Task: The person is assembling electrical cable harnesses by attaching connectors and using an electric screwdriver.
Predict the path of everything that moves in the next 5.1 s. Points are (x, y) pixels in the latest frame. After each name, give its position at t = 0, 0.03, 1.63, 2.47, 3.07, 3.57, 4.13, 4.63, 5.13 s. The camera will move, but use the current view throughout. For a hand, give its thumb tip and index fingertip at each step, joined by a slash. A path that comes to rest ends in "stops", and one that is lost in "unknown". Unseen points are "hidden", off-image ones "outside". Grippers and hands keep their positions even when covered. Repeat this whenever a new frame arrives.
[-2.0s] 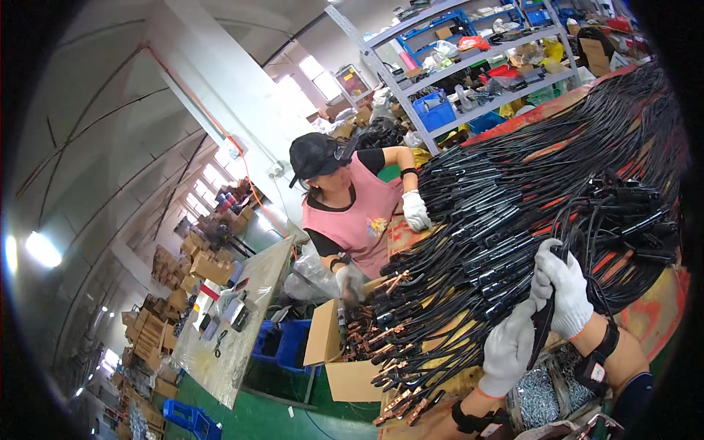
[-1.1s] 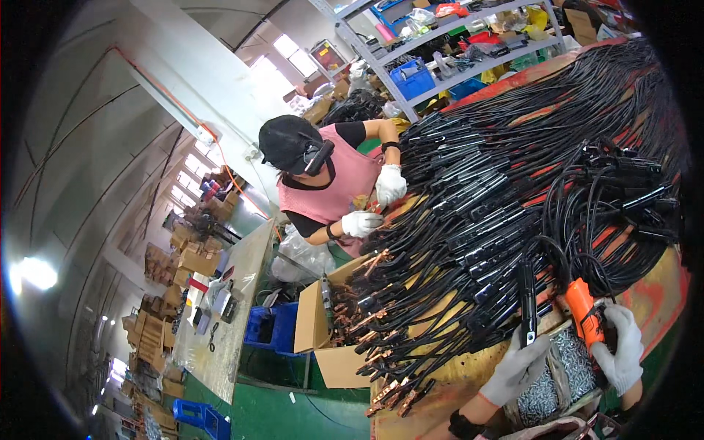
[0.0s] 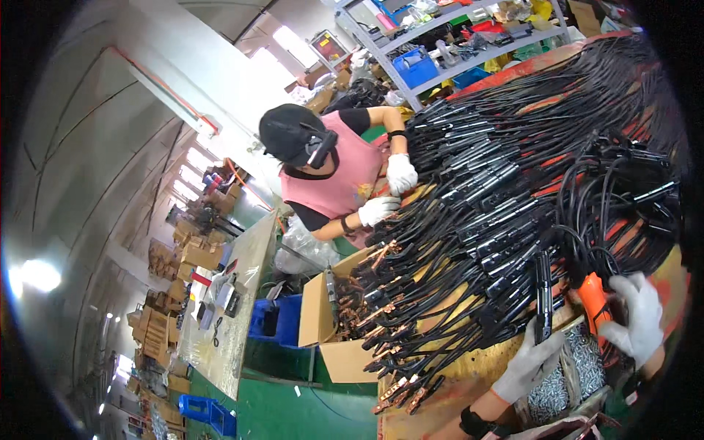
left hand: (559, 334)/(550, 316) (561, 334)/(553, 316) (560, 333)/(553, 317) (562, 326)/(558, 309) (560, 331)/(555, 314) (545, 335)/(535, 321) (546, 336)/(542, 314) (550, 338)/(549, 311) (549, 336)/(542, 313)
right hand: (602, 333)/(619, 284) (606, 330)/(623, 278) (534, 232)/(538, 212) (522, 298)/(535, 288) (600, 332)/(606, 294) (591, 346)/(605, 306) unknown

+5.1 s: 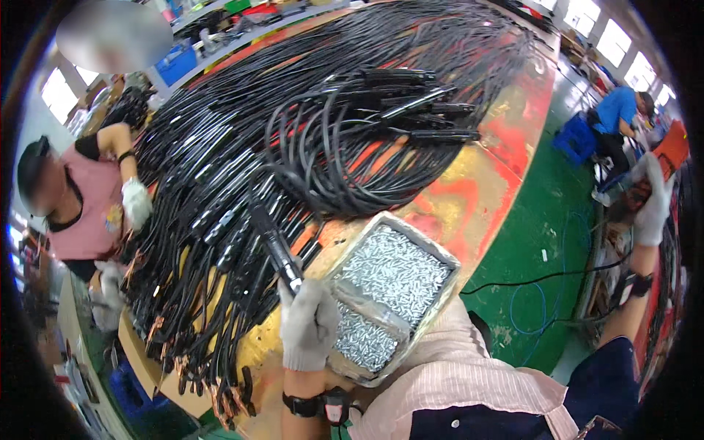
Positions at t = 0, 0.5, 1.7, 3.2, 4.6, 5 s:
orange electric screwdriver: (656, 170) (450, 230) (419, 220) (409, 219) (418, 224) (424, 182)
black cable with electrode holder: (278, 249) (268, 267) (274, 257) (264, 247) (279, 244) (281, 255)
left hand: (307, 292)/(290, 272) (298, 286)/(299, 279) (309, 281)/(307, 274) (281, 286)/(294, 278) (295, 279)/(306, 284) (259, 281)/(304, 270)
right hand: (641, 158)/(635, 150) (427, 244)/(419, 215) (400, 223)/(396, 191) (373, 241)/(375, 199) (393, 239)/(387, 193) (419, 186)/(409, 186)

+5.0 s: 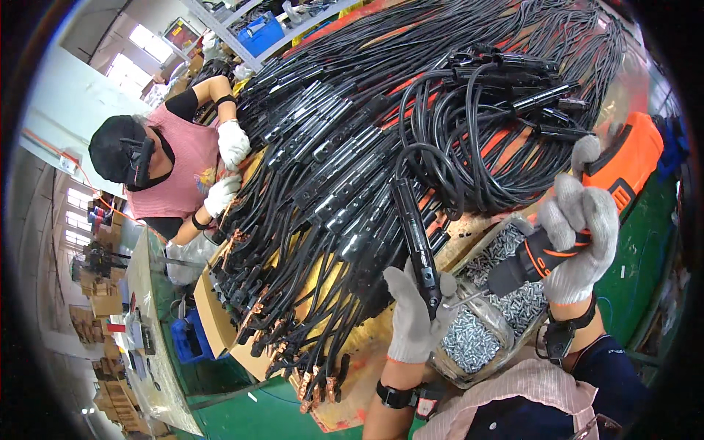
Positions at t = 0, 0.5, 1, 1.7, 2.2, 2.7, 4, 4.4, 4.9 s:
orange electric screwdriver: (596, 203) (565, 197) (578, 205) (582, 260) (566, 267) (558, 271) (574, 236) (563, 226) (618, 213)
black cable with electrode holder: (416, 240) (417, 236) (421, 236) (424, 218) (425, 223) (425, 226) (432, 227) (420, 227) (438, 218)
left hand: (390, 267)/(433, 257) (390, 269)/(437, 260) (395, 268)/(441, 265) (445, 258)/(446, 256) (426, 261)/(449, 255) (415, 250)/(458, 264) (462, 267)/(442, 244) (464, 259)/(442, 243) (429, 271)/(447, 263)
right hand: (593, 207)/(586, 205) (552, 210)/(546, 201) (562, 207)/(553, 230) (544, 264)/(550, 196) (517, 267)/(539, 202) (491, 283)/(533, 200) (580, 221)/(565, 221) (576, 215)/(561, 208) (596, 209)/(576, 211)

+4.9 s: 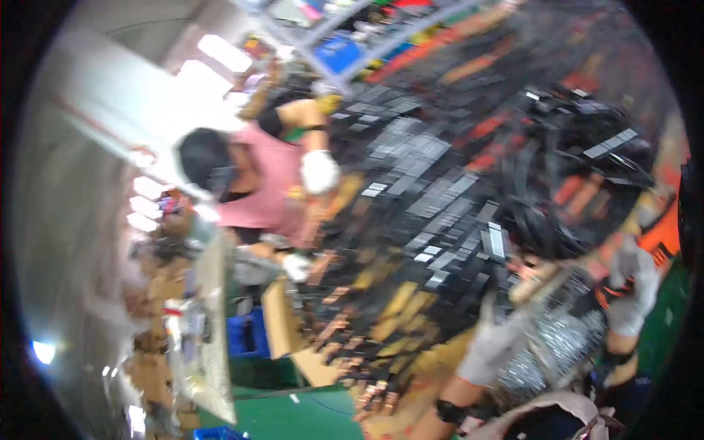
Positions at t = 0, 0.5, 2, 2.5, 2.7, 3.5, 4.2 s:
orange electric screwdriver: (647, 258) (655, 256) (602, 276) (616, 276) (618, 262) (618, 260) (639, 247)
black cable with electrode holder: (497, 264) (477, 282) (486, 274) (493, 279) (472, 281) (478, 280) (485, 276)
left hand: (486, 310)/(502, 303) (505, 320)/(490, 298) (509, 314)/(497, 297) (515, 324)/(498, 302) (504, 323)/(490, 301) (508, 315)/(493, 292) (514, 316)/(502, 293)
right hand: (628, 256)/(613, 258) (642, 249)/(651, 212) (624, 268)/(609, 247) (630, 274)/(621, 253) (604, 265)/(611, 227) (596, 259)/(606, 224) (642, 246)/(634, 246)

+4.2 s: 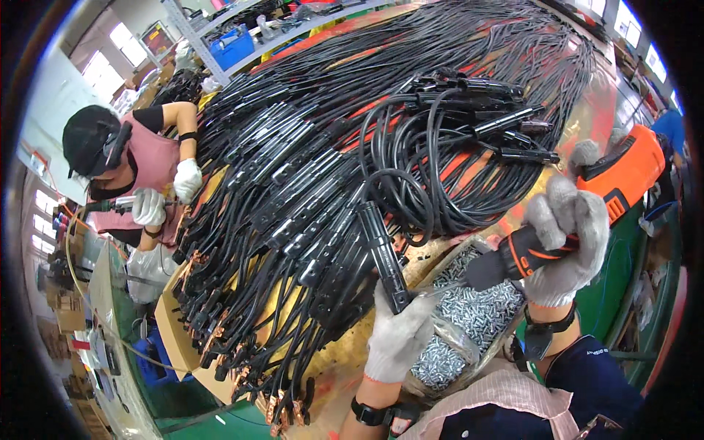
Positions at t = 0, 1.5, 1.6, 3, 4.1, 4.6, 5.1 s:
orange electric screwdriver: (585, 207) (554, 239) (553, 234) (617, 246) hidden (489, 248) (459, 268)
black cable with electrode holder: (384, 255) (396, 254) (396, 253) (423, 67) hidden hidden hidden
left hand: (424, 299)/(406, 274) (432, 300)/(407, 272) (433, 302)/(407, 272) (421, 46)/(430, 62) (414, 78)/(383, 54) (376, 78)/(330, 45) (339, 195)/(301, 169)
right hand: (589, 206)/(579, 206) (451, 279)/(458, 250) (449, 274)/(459, 237) (643, 218)/(647, 204) unknown

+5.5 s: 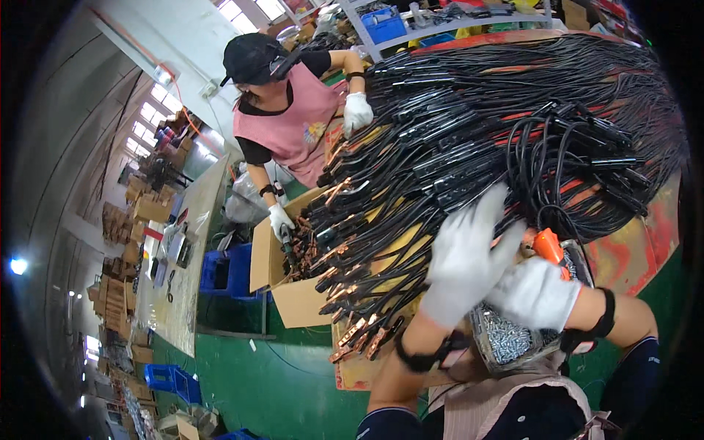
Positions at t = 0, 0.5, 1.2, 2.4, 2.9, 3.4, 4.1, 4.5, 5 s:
black cable with electrode holder: (352, 333) (352, 333) (332, 331) (316, 334) (377, 330) (424, 310) (520, 232) (511, 235) (491, 237)
left hand: (499, 233)/(483, 197) (355, 363)/(349, 356) (336, 333)/(334, 325) (319, 373)/(319, 358) (364, 337)/(360, 321) (405, 295)/(420, 279) (502, 250)/(496, 225) (487, 245)/(469, 206) (466, 216)/(443, 184)
right hand: (495, 304)/(482, 294) (480, 236)/(458, 219) (474, 223)/(456, 210) (399, 318)/(377, 298) (417, 271)/(400, 266) (449, 269)/(437, 273) (512, 133)/(503, 126) (483, 129)/(483, 133) (478, 143)/(475, 141)

